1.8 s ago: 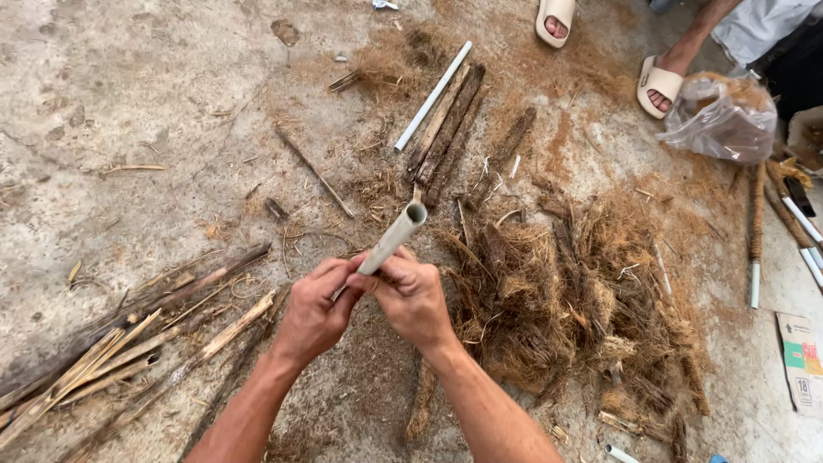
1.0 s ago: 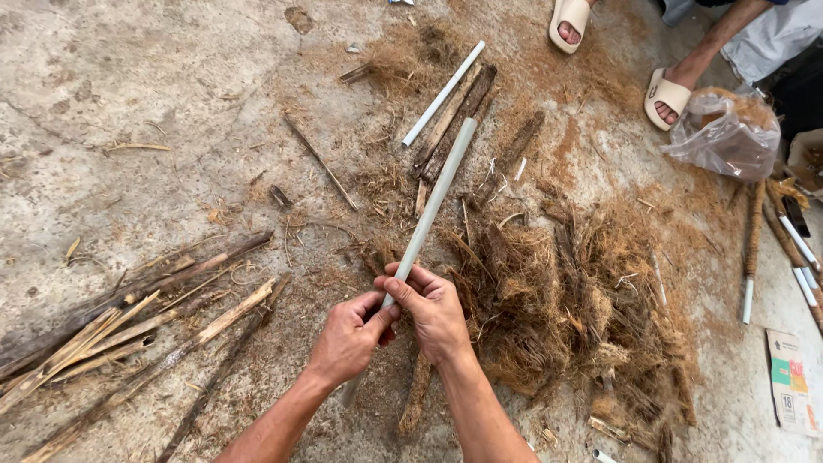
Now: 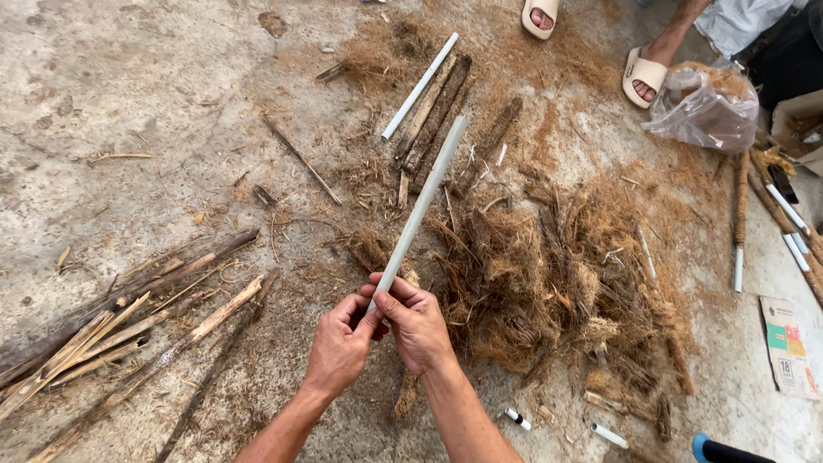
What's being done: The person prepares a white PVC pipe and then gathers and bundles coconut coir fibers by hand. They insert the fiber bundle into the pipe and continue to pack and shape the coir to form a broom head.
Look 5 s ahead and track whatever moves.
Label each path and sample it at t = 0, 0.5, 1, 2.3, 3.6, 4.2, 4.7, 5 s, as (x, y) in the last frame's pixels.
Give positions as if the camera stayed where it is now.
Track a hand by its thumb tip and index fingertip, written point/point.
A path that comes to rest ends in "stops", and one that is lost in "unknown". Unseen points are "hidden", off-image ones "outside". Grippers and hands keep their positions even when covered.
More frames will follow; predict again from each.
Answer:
long white PVC pipe: (400, 252) (387, 247) (263, 226) (235, 289) (234, 272) (266, 243) (313, 249) (305, 258)
left hand: (380, 307)/(384, 312) (376, 298)/(381, 303) (347, 301)/(355, 275) (363, 320)/(363, 306) (362, 318)/(363, 297) (360, 311)/(361, 293) (353, 318)/(360, 310) (328, 295)/(338, 284)
right hand: (381, 294)/(373, 276) (372, 286)/(364, 269) (373, 315)/(375, 288) (373, 322)/(372, 303) (398, 328)/(398, 305) (391, 337)/(389, 312) (367, 371)/(361, 355) (359, 383)/(349, 370)

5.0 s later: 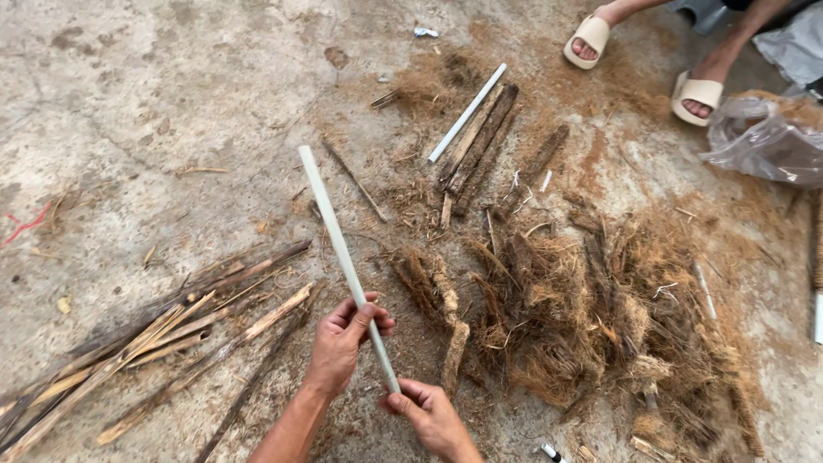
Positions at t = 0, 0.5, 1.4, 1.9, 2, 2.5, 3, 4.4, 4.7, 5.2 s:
long white PVC pipe: (350, 273) (374, 294) (372, 317) (435, 304) (458, 297) (509, 311) (530, 308) (617, 420) outside (675, 462)
left hand: (369, 308)/(379, 298) (383, 310)/(397, 302) (317, 281)/(356, 310) (440, 323)/(445, 330) (458, 349)/(459, 343) (487, 366)/(491, 357) (501, 357)/(505, 349) (587, 440)/(572, 432) outside outside/(547, 456)
right hand: (391, 398)/(381, 385) (405, 376)/(397, 366) (391, 383)/(395, 369) (436, 376)/(426, 365) (462, 368)/(452, 357) (497, 381)/(489, 377) (512, 382)/(502, 367) outside/(539, 453) (609, 461)/(594, 456) (621, 453)/(610, 446)

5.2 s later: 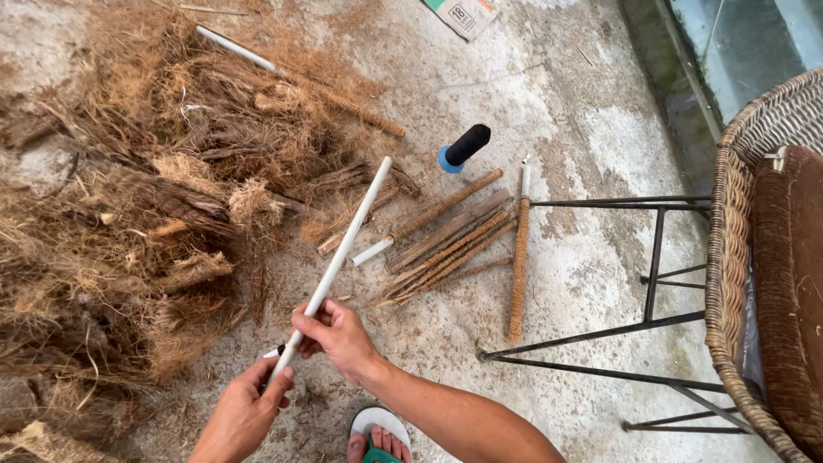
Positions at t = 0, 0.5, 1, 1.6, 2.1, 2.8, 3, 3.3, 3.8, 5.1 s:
long white PVC pipe: (329, 277) (365, 223) (313, 229) outside outside outside outside stops
twisted pale coir roll: (32, 437) (32, 437) (32, 437) (32, 437) (32, 437) (35, 456) outside outside outside outside
left hand: (292, 370)/(289, 367) (260, 403)/(262, 401) (250, 409)/(256, 399) (16, 407)/(42, 417) outside outside outside outside/(74, 454) (69, 455)/(78, 441) (38, 462)/(56, 454)
right hand: (299, 319)/(298, 315) (332, 258)/(332, 256) (302, 300)/(305, 288) (236, 367)/(231, 345) (212, 377)/(164, 380) outside outside outside outside/(140, 460) (189, 399)/(183, 410)

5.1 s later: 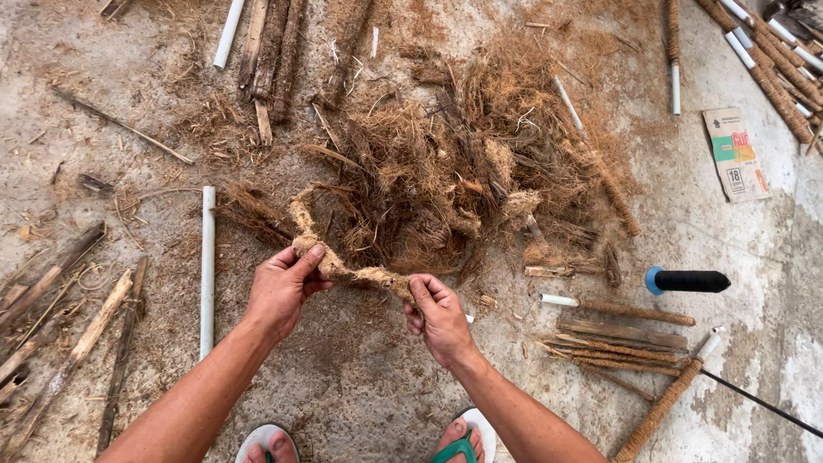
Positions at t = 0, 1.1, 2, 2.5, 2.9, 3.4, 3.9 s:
twisted pale coir roll: (350, 273) (335, 257) (326, 238) (328, 219) (356, 212) (360, 197) (343, 207)
large tangled coir clump: (405, 177) (405, 177) (405, 177) (396, 144) (424, 140) (509, 129) (507, 155)
left hand: (316, 250)/(321, 253) (342, 273)/(350, 267) (323, 244)/(282, 231) (365, 234)/(321, 204) (370, 216)/(356, 197) (375, 192)/(361, 176) (355, 215)/(332, 193)
right hand: (417, 283)/(406, 287) (405, 276)/(396, 272) (429, 236)/(437, 218) (387, 186)/(395, 128) (431, 152)/(439, 138) (530, 124)/(547, 114) (551, 150)/(581, 152)

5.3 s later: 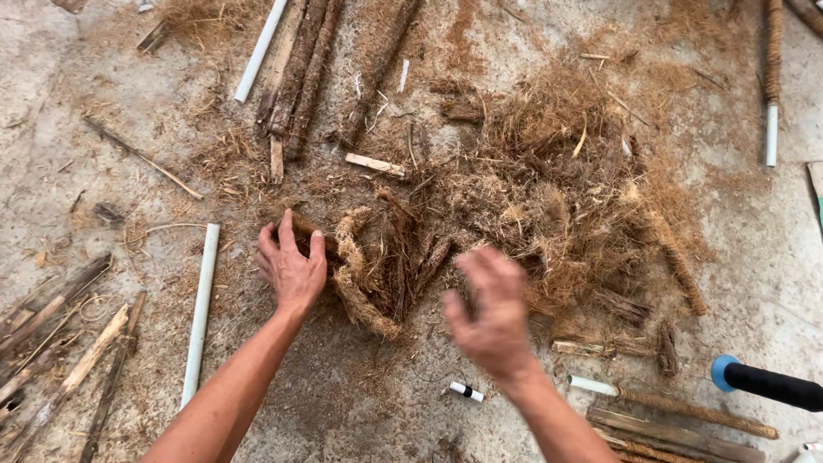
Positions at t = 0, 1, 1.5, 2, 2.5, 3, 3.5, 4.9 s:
twisted pale coir roll: (350, 277) (418, 229) (430, 214) (440, 199) (410, 229) (429, 290) (436, 326) (458, 360)
strip of brown coir fibers: (312, 234) (355, 228) (358, 201) (351, 201) (374, 220) (386, 269) (391, 305) (367, 321)
left hand: (320, 237)/(286, 214) (327, 243)/(310, 221) (331, 246)/(309, 223) (333, 248)/(307, 221) (332, 252)/(298, 225) (404, 284)/(404, 276) (393, 309)/(401, 301) (351, 283)/(378, 277)
right hand: (446, 293)/(461, 257) (437, 254)/(449, 235) (436, 240)/(466, 197) (390, 214)/(386, 190) (401, 247)/(407, 230) (413, 297)/(415, 268) (469, 299)/(465, 283) (356, 421)/(361, 372)

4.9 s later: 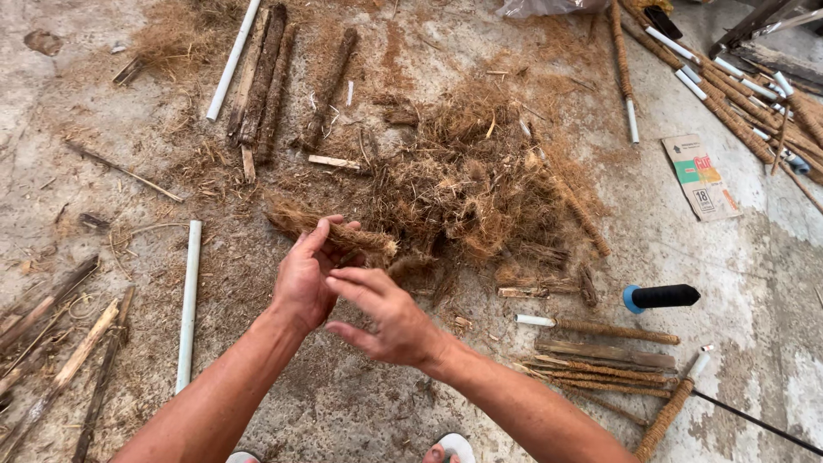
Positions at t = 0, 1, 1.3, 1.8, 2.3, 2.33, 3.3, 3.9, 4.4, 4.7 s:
twisted pale coir roll: (409, 268) (376, 271) (409, 272) (407, 243) (419, 239) stops
strip of brown coir fibers: (332, 231) (319, 225) (275, 214) (321, 244) (365, 264) (364, 264) (381, 270) (386, 272) (386, 276) (390, 277)
left hand: (315, 223)/(337, 218) (295, 207)/(316, 207) (242, 196)/(263, 196) (321, 236)/(329, 236) (359, 271)/(361, 262) (360, 272)/(362, 262) (373, 281)/(371, 269) (377, 282)/(379, 280) stops
right hand: (333, 328)/(332, 289) (383, 282)/(381, 250) (416, 257)/(413, 256) (379, 265)/(383, 226) (382, 275)/(372, 265) (383, 273)/(372, 263) (389, 263)/(379, 263) (394, 263)/(386, 261) (390, 273)/(382, 268) (391, 276)/(387, 269)

